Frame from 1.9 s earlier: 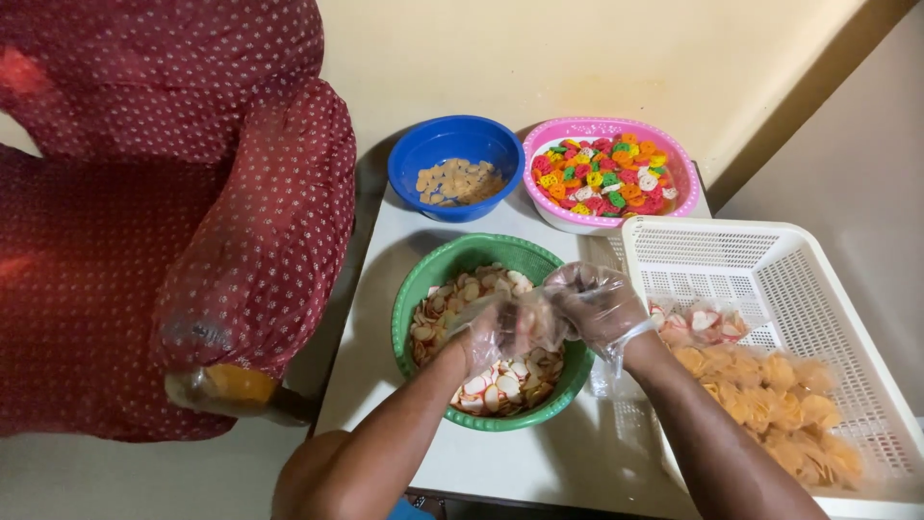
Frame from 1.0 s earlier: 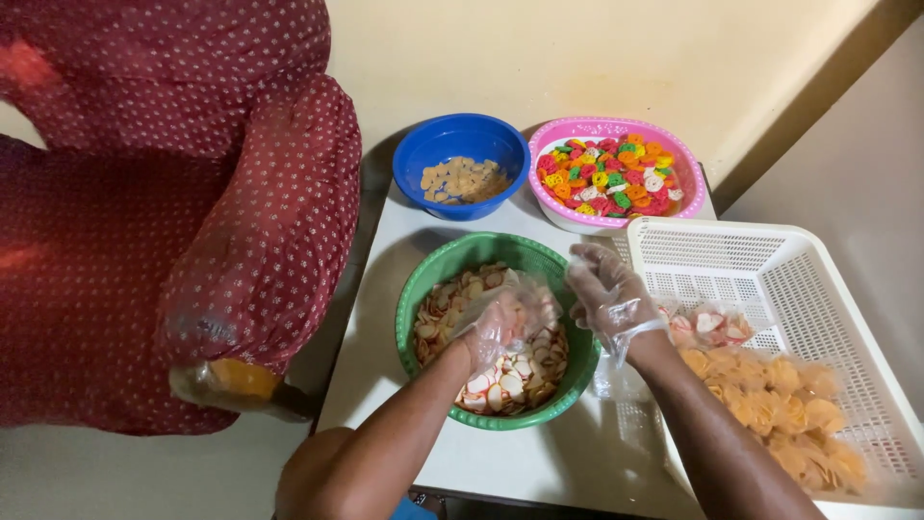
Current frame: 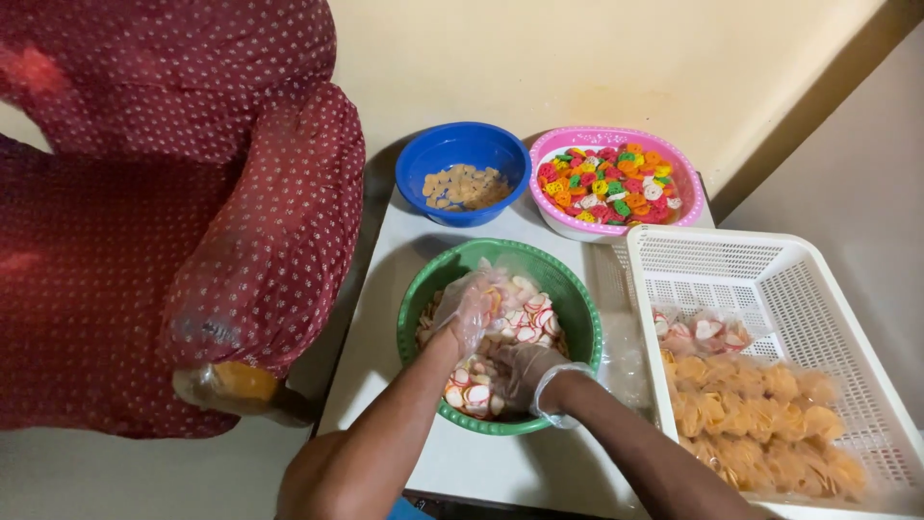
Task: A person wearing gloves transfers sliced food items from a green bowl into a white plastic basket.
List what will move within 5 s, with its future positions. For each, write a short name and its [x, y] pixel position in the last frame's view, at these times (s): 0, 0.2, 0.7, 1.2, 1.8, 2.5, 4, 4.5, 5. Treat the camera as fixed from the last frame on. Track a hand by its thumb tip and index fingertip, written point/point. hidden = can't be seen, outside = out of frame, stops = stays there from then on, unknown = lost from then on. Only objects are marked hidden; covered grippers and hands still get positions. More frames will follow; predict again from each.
clear plastic bag of red-edged slices: [501, 296] [501, 297] [509, 296] [515, 299] [525, 323] [530, 324] [508, 301] stops
handful of red-edged slices: hidden hidden [523, 347] [570, 292] [546, 300] hidden hidden hidden hidden
left hand: [488, 298]/[501, 275] [493, 292]/[505, 281] [497, 288]/[499, 288] [507, 307]/[506, 303] [508, 299]/[519, 311] [519, 320]/[515, 341] [500, 259]/[517, 285] [487, 258]/[503, 281] [474, 260]/[497, 285]
right hand: [506, 393]/[495, 372] [509, 379]/[508, 369] [523, 368]/[524, 366] [562, 298]/[564, 290] [549, 309]/[547, 286] [557, 305]/[549, 300] [492, 389]/[500, 359] [501, 404]/[508, 380] [495, 385]/[497, 378]

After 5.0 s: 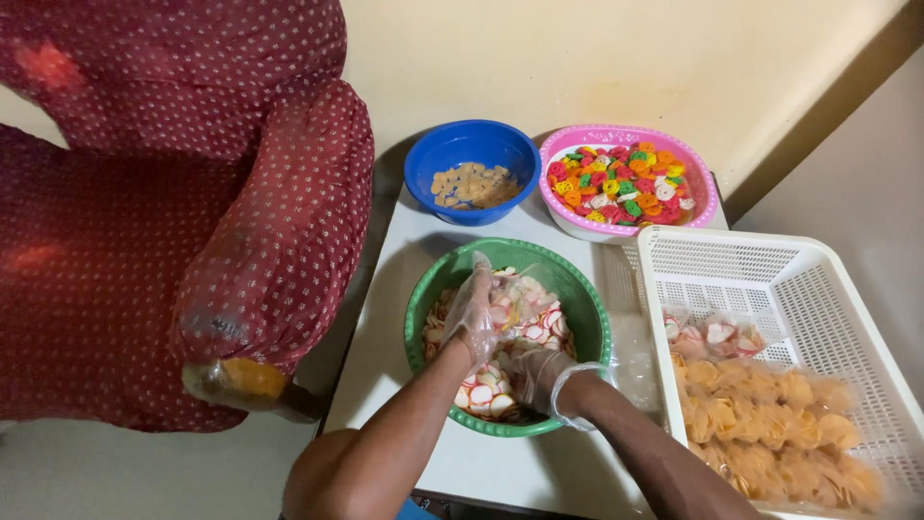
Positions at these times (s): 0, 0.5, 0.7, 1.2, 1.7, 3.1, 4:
clear plastic bag of red-edged slices: [514, 303] [511, 301] [509, 301] [515, 303] [527, 323] [519, 302] [514, 300]
handful of red-edged slices: hidden hidden [525, 363] [572, 294] hidden hidden hidden
left hand: [483, 259]/[506, 284] [481, 263]/[510, 287] [487, 259]/[516, 284] [487, 263]/[511, 288] [506, 282]/[530, 310] [504, 268]/[515, 293] [487, 265]/[504, 291]
right hand: [503, 385]/[505, 377] [516, 398]/[515, 392] [522, 385]/[518, 374] [576, 296]/[575, 281] [555, 294]/[553, 274] [510, 403]/[525, 383] [514, 374]/[514, 367]

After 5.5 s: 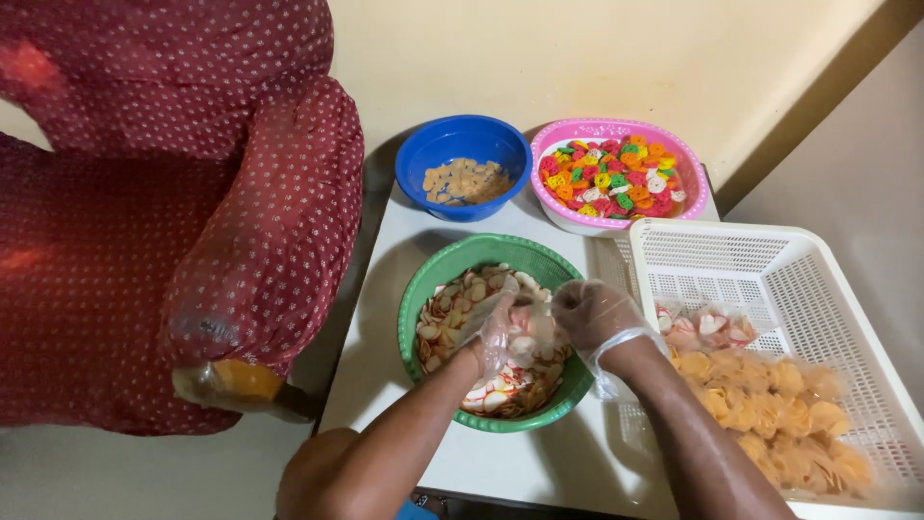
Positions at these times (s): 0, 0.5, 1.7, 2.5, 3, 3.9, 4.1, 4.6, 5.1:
clear plastic bag of red-edged slices: [531, 332] [529, 330] [511, 298] [509, 296] [507, 298] [518, 312] [524, 325] stops
left hand: [519, 282]/[522, 324] [531, 285]/[542, 310] [491, 255]/[518, 278] [485, 250]/[500, 272] [485, 253]/[510, 272] [509, 273]/[528, 305] [517, 292]/[530, 312] [514, 289]/[537, 312] [532, 293]/[540, 307]
right hand: [553, 308]/[551, 302] [551, 298]/[548, 288] [476, 414]/[498, 368] [498, 391]/[518, 386] [517, 386]/[519, 388] [568, 305]/[558, 283] [553, 307]/[543, 288] [545, 294]/[549, 280] [551, 292]/[549, 267]

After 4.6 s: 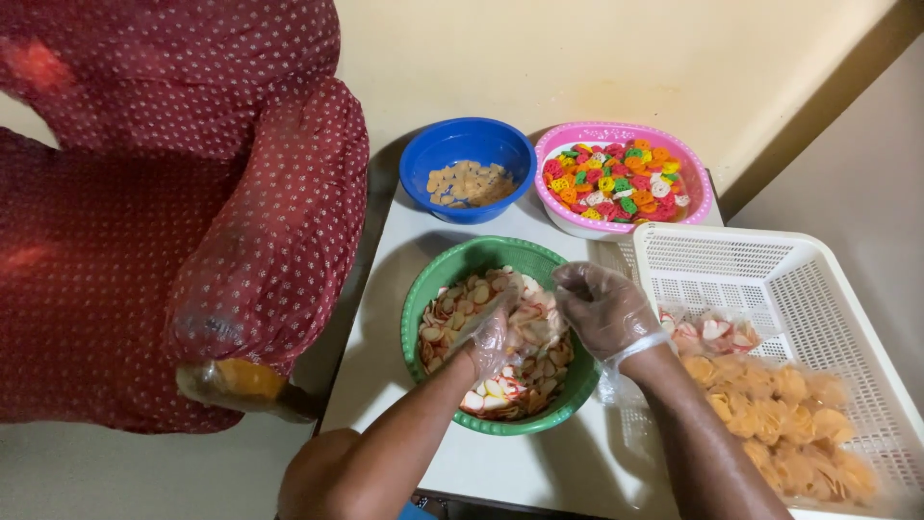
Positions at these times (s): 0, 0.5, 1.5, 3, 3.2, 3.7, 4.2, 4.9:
clear plastic bag of red-edged slices: [533, 324] [531, 325] [566, 303] [814, 321] [788, 341] [783, 341] [798, 342] [777, 342]
left hand: [519, 290]/[541, 314] [537, 294]/[545, 308] [569, 290]/[562, 300] [825, 316]/[792, 328] [783, 335]/[774, 344] [773, 334]/[768, 342] [765, 331]/[764, 337] [756, 335]/[756, 339]
right hand: [550, 295]/[555, 282] [557, 294]/[555, 269] [536, 319]/[551, 293] [792, 334]/[798, 315] [787, 357]/[780, 332] [786, 358]/[784, 328] [816, 325]/[802, 313] [779, 335]/[767, 321]

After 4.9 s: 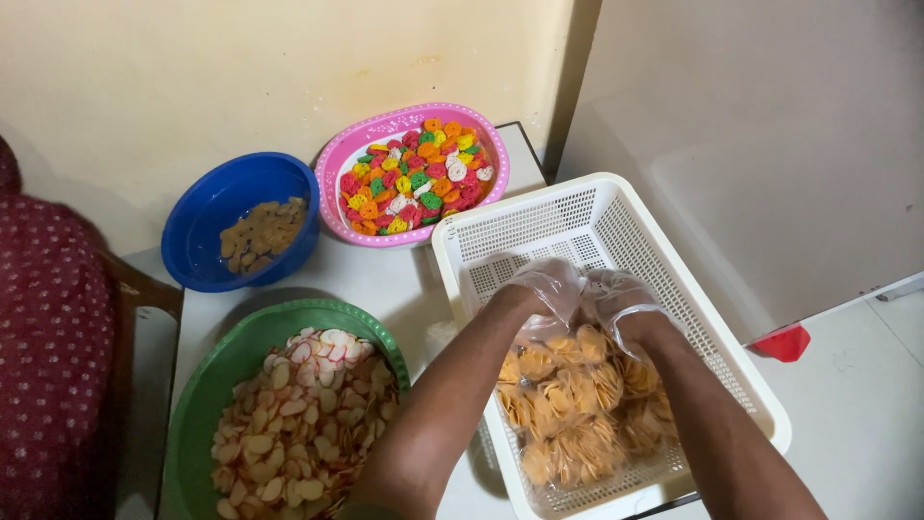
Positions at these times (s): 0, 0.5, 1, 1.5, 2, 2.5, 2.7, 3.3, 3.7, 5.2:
clear plastic bag of red-edged slices: [585, 305] [580, 304] [562, 307] stops
empty clear plastic bag: hidden hidden hidden hidden hidden hidden [458, 348] [398, 359] [325, 361] [325, 397]
left hand: [563, 306]/[565, 309] [574, 278]/[567, 293] [532, 256]/[552, 246] [410, 339]/[414, 320] [352, 380]/[359, 364] [349, 368]/[352, 358] [346, 361]/[348, 353] [330, 399]/[345, 371] [313, 404]/[309, 381] [321, 377]/[326, 366]
right hand: [593, 291]/[584, 277] [593, 300]/[576, 277] [601, 259]/[590, 240] [449, 361]/[452, 360] [464, 358]/[466, 349] [472, 371]/[473, 367] [466, 373]/[465, 366] [408, 370]/[401, 355] [328, 364]/[351, 288] [319, 403]/[351, 397]

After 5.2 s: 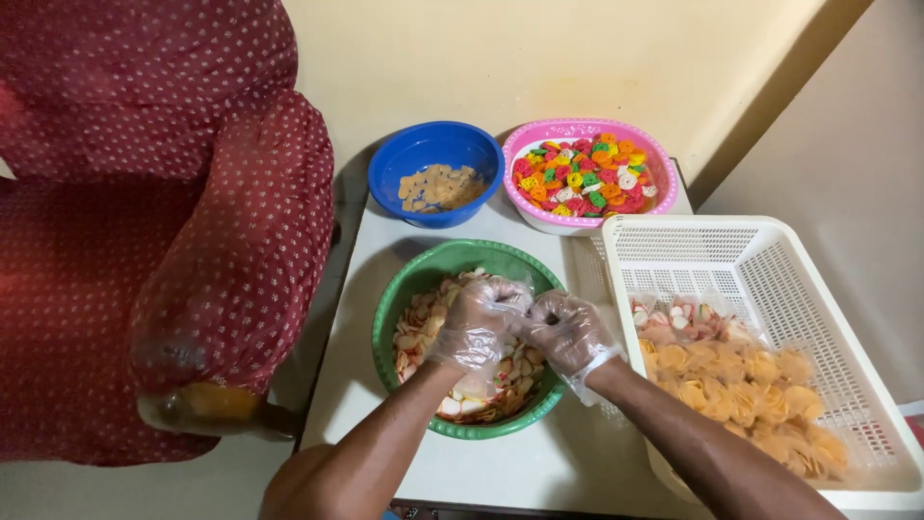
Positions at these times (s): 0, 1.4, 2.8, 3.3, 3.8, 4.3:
empty clear plastic bag: [517, 321] [505, 309] [447, 281] [456, 284] stops
left hand: [533, 299]/[533, 294] [512, 286]/[510, 295] [437, 258]/[439, 262] [442, 258]/[448, 265] [440, 259]/[446, 272] [444, 265]/[447, 277]
right hand: [504, 326]/[524, 332] [521, 317]/[530, 294] [437, 399]/[440, 350] [475, 396]/[474, 371] [488, 384]/[484, 373] [511, 379]/[494, 367]

